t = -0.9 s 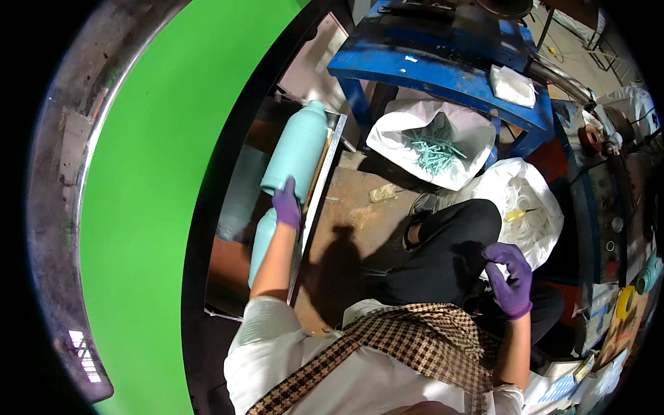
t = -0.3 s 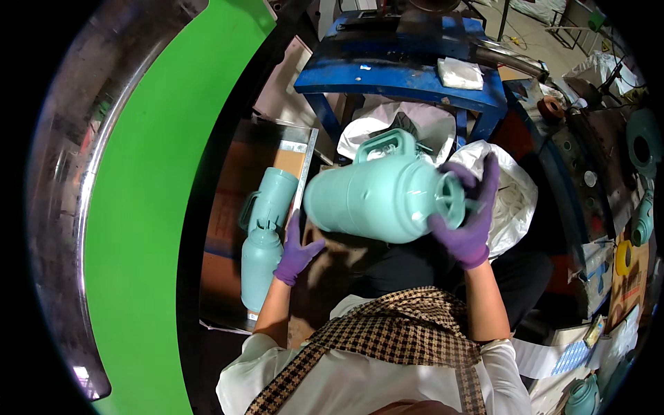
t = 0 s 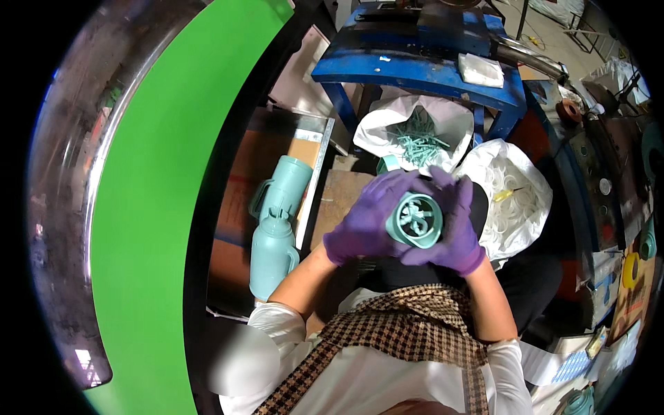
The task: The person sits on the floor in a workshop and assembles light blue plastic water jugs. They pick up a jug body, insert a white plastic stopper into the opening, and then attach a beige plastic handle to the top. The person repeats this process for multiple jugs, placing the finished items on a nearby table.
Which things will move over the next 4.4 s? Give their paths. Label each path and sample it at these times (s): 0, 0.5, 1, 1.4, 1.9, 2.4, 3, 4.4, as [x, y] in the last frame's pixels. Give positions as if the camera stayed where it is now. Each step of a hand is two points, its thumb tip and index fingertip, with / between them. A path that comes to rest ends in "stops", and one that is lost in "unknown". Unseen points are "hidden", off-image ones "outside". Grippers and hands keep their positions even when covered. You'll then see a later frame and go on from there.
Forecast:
light blue plastic jug body: [409, 202] [405, 200] [422, 147] [406, 184] [418, 203] [414, 197] [427, 199] [460, 204]
white plastic ring stopper: hidden hidden hidden hidden [481, 220] [429, 232] hidden hidden
left hand: [417, 244]/[419, 177] [440, 258]/[447, 213] [430, 174]/[430, 135] [408, 224]/[404, 177] [426, 231]/[432, 189] [431, 237]/[440, 197] [434, 242]/[445, 214] [423, 260]/[430, 289]
right hand: [405, 270]/[423, 183] [420, 256]/[429, 229] [485, 221]/[487, 207] [497, 210]/[498, 207] [473, 240]/[472, 215] [438, 240]/[433, 237] [419, 261]/[419, 252] [551, 368]/[554, 369]

